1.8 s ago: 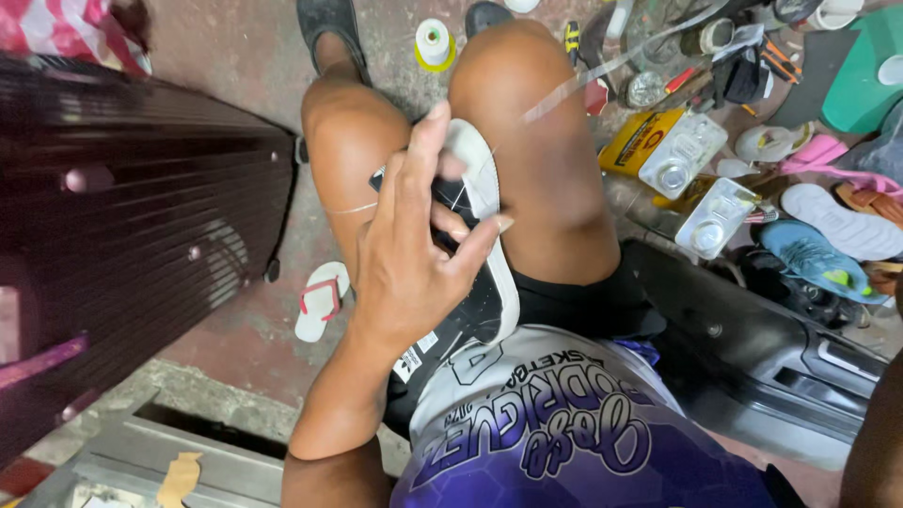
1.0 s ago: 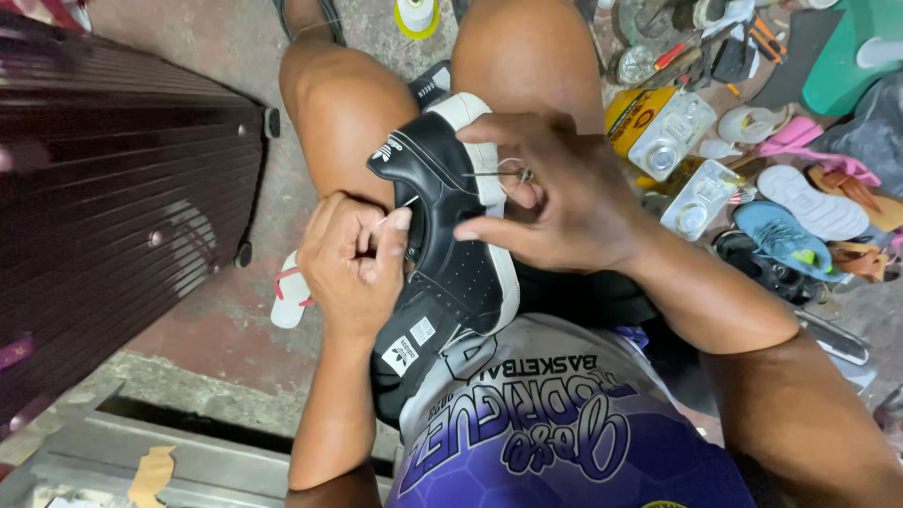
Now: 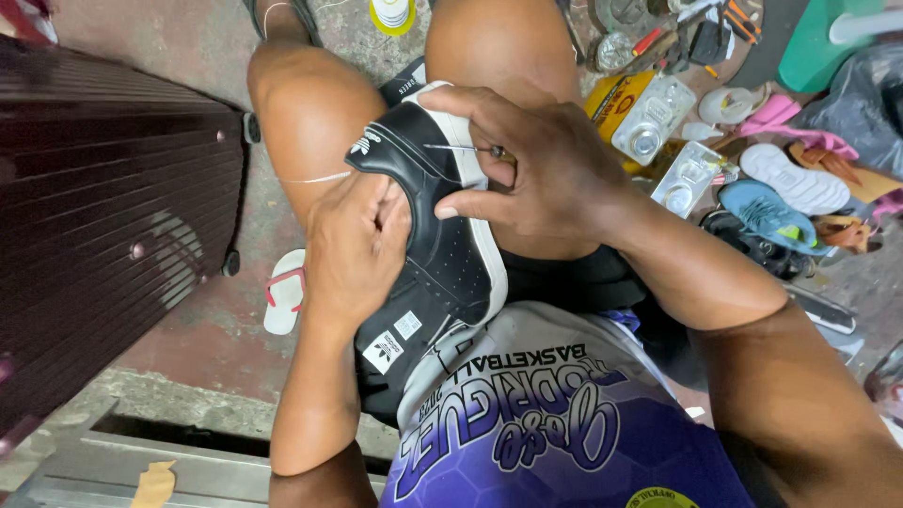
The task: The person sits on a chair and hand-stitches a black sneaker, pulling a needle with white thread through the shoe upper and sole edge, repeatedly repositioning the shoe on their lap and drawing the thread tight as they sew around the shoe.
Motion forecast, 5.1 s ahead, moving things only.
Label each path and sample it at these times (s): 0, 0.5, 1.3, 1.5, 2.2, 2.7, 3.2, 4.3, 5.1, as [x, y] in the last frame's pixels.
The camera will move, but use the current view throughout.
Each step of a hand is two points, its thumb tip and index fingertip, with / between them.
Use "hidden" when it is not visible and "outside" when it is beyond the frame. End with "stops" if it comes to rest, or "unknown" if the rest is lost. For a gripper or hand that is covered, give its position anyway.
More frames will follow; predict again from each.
black sneaker with white sole: [430, 233] [489, 220] [487, 202] [480, 247] [459, 272] [446, 288] [427, 296] [452, 184] [426, 184]
stitching awl with metal needle: [488, 150] [561, 196] [576, 139] [580, 123] hidden hidden [621, 183] [621, 182] [572, 205]
white thread: [319, 178] [352, 177] [361, 205] [555, 280] [538, 217] [546, 228] [634, 241] [542, 192] [504, 189]
left hand: [409, 196]/[395, 190] [479, 214]/[475, 202] [500, 241]/[482, 217] [505, 297]/[499, 279] [503, 337]/[498, 329] [494, 345]/[495, 334] [477, 349]/[475, 313] [394, 216]/[365, 244] [400, 206]/[395, 180]
right hand: [450, 212]/[431, 92] [508, 243]/[523, 118] [549, 131]/[492, 98] [558, 161]/[552, 141] [570, 203]/[541, 192] [541, 229]/[531, 220] [599, 206]/[601, 201] [571, 196]/[581, 200] [595, 176]/[580, 188]

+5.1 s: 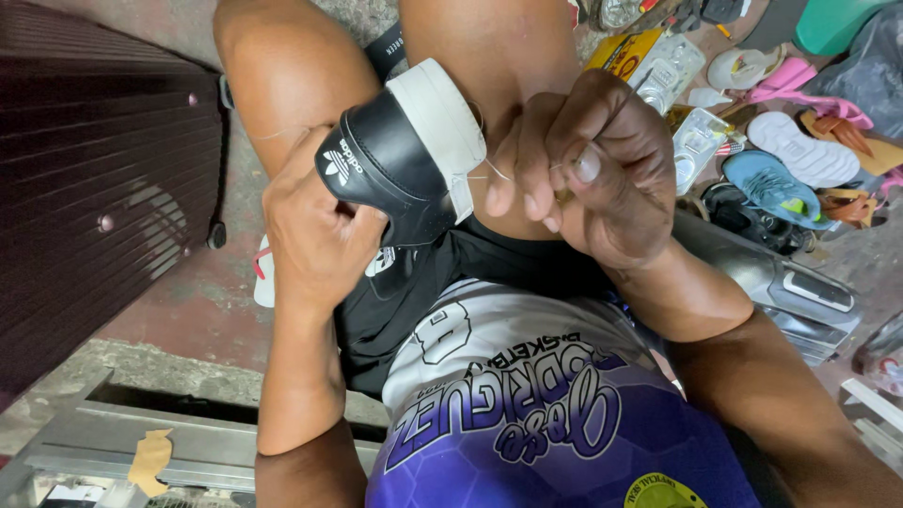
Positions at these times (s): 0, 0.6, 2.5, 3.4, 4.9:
black sneaker with white sole: [409, 158] [401, 155] [385, 160] [382, 152] [389, 142]
stitching awl with metal needle: [562, 190] [515, 169] hidden [451, 157] hidden
white thread: [487, 172] [283, 126] [504, 106] stops
left hand: [381, 182]/[375, 154] [379, 169]/[376, 126] [374, 171]/[376, 138] [381, 169]/[384, 140] [391, 171]/[383, 162]
right hand: [587, 160]/[571, 171] [491, 181]/[500, 190] [747, 35]/outside [478, 167]/[445, 144] [464, 166]/[474, 149]

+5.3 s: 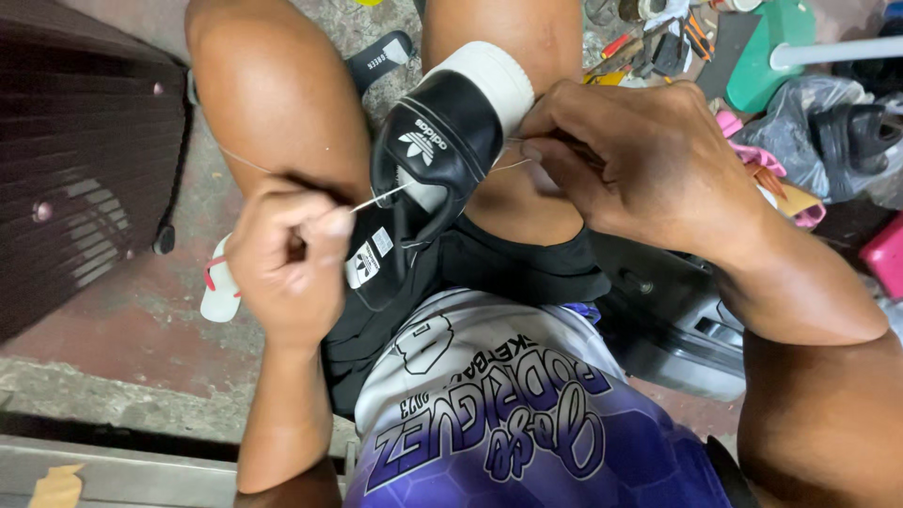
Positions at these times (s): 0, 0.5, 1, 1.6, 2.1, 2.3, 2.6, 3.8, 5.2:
black sneaker with white sole: [440, 150] [437, 133] [438, 134] [448, 136] [442, 121] [442, 121] [442, 121] [460, 139] [401, 152]
stitching awl with metal needle: [564, 138] hidden hidden [511, 144] [592, 141] [583, 150] hidden hidden [503, 152]
white thread: [378, 199] [295, 156] [294, 154] [302, 161] [530, 151] [529, 154] [559, 156] [506, 176] [463, 148]
left hand: [351, 205]/[335, 203] [412, 168]/[418, 182] [419, 186]/[428, 187] [425, 176]/[426, 181] [381, 200]/[360, 172] [498, 204]/[481, 186] [508, 172]/[510, 159] [492, 197]/[447, 98] [294, 190]/[286, 179]
right hand: [537, 148]/[540, 141] [529, 162]/[525, 148] [512, 156]/[511, 147] [508, 156]/[571, 144] [587, 153]/[652, 136] [570, 172]/[632, 154] [531, 200]/[592, 168] unknown

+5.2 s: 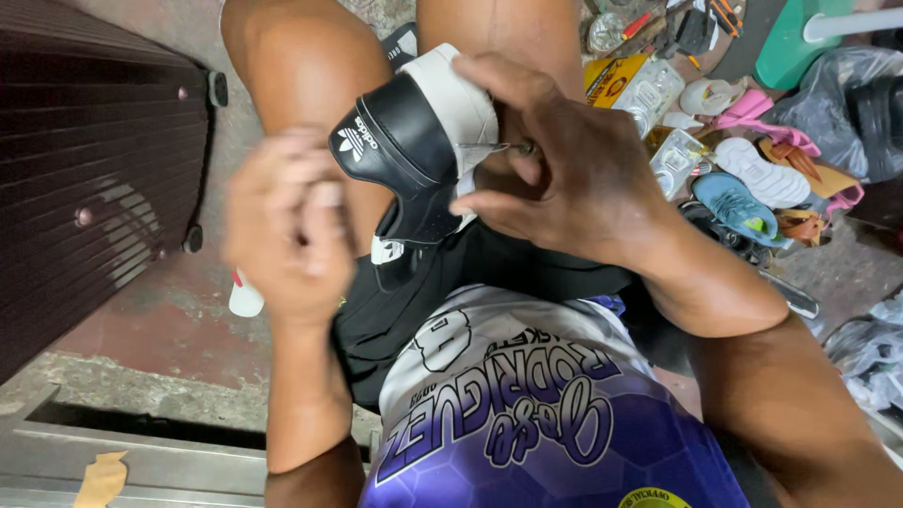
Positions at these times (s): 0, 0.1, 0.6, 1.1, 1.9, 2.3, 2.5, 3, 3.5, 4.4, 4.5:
black sneaker with white sole: [415, 150] [419, 142] [417, 143] [420, 145] [418, 117] [424, 134] [419, 126] [429, 137] [431, 130] [425, 196] [391, 212]
stitching awl with metal needle: [516, 147] [507, 148] [527, 115] [633, 96] [481, 170] [527, 93] [554, 49] [553, 75] [553, 94] [660, 80] [691, 54]
white thread: [477, 147] [497, 75] [497, 75] [556, 129] [301, 128] [312, 138] [327, 152] [538, 56] outside [333, 149] [458, 175]
left hand: [311, 189]/[304, 179] [376, 185]/[368, 169] [384, 178]/[381, 164] [391, 180]/[393, 130] [418, 163]/[406, 145] [409, 188]/[392, 184] [420, 161]/[407, 133] [407, 155]/[422, 123] [396, 153]/[399, 144] [416, 223]/[393, 194] [376, 237]/[361, 192]
right hand: [472, 203]/[489, 80] [514, 206]/[513, 60] [519, 141]/[518, 114] [580, 128]/[585, 145] [428, 129]/[458, 142] [466, 74]/[493, 108] [512, 71]/[518, 96] outside [521, 125]/[531, 82] [602, 115]/[602, 110] [614, 99]/[614, 90]

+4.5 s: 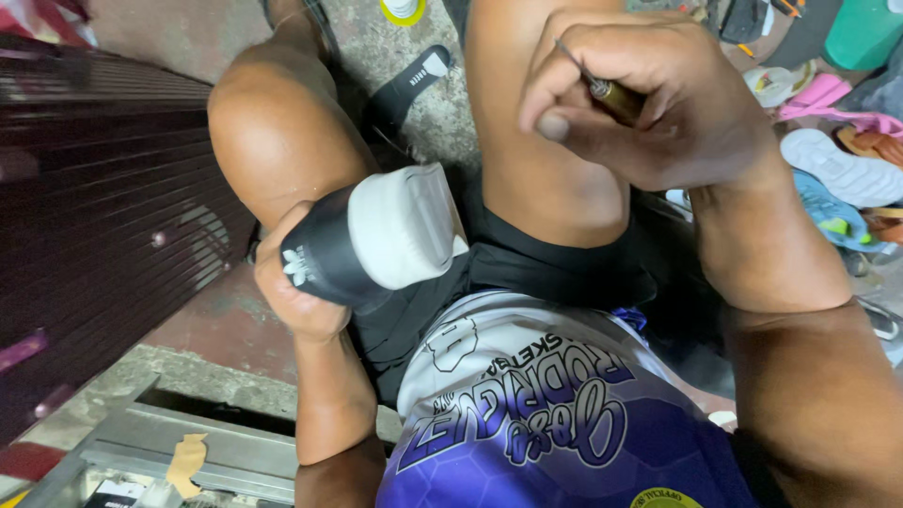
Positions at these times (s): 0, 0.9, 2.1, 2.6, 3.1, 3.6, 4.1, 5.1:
black sneaker with white sole: [370, 237] [334, 279] [436, 172] [429, 162] [430, 175] [418, 166] [408, 173] [414, 153]
stitching awl with metal needle: [601, 87] [410, 203] [584, 195] [612, 179] [549, 180] [499, 181] [458, 181] [455, 165]
white thread: [416, 205] [339, 268] [504, 223] [498, 219] [590, 164] [532, 162] [271, 200] [271, 200]
left hand: [351, 260]/[344, 220] [286, 318]/[279, 252] [409, 188]/[397, 193] [395, 173]/[392, 183] [226, 232]/[227, 220] [388, 181]/[407, 164] [373, 162]/[400, 148] [398, 177]/[408, 160]
right hand: [538, 132]/[532, 126] [391, 212]/[382, 211] [557, 221]/[575, 226] [582, 206]/[595, 214] [819, 93]/[804, 118] [808, 47]/[784, 68] [487, 187]/[459, 173] [509, 196]/[464, 161]

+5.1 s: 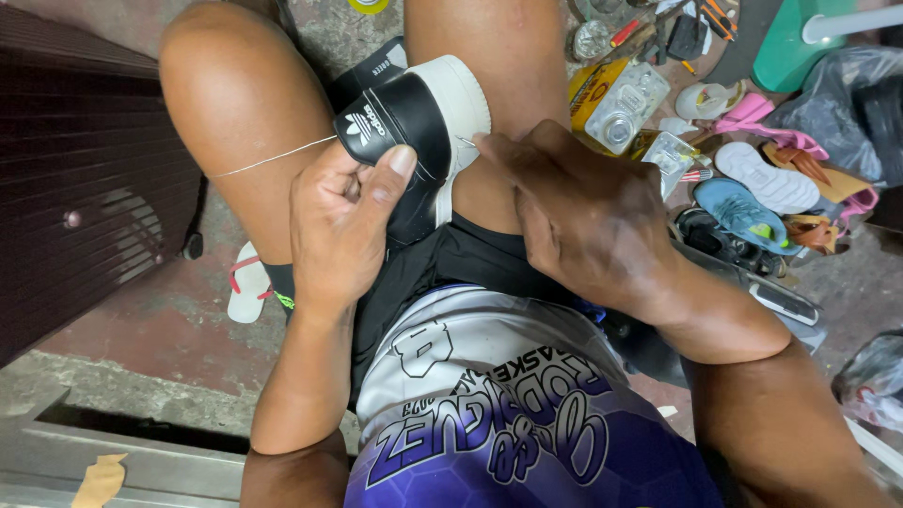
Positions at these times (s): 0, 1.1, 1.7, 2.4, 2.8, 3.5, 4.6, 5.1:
black sneaker with white sole: [420, 134] [386, 130] [398, 165] [416, 148] [416, 142] [407, 147] [407, 147] [394, 122]
stitching awl with metal needle: [474, 144] hidden [541, 147] hidden hidden [578, 124] [586, 163] hidden
white thread: [275, 157] [275, 157] [326, 242] [259, 188] [265, 185] [514, 140] [491, 168] [441, 188]
left hand: [407, 156]/[416, 140] [396, 159]/[394, 163] [226, 248]/[258, 247] [411, 183]/[414, 214] [405, 191]/[407, 204] [330, 203]/[331, 179] [395, 160]/[375, 132] [474, 197]/[433, 81]
right hand: [524, 181]/[487, 140] [449, 147]/[456, 133] [498, 153]/[492, 143] [493, 165]/[478, 152] [513, 184]/[494, 140] [570, 142]/[649, 127] [534, 184]/[544, 177] [473, 207]/[491, 182]

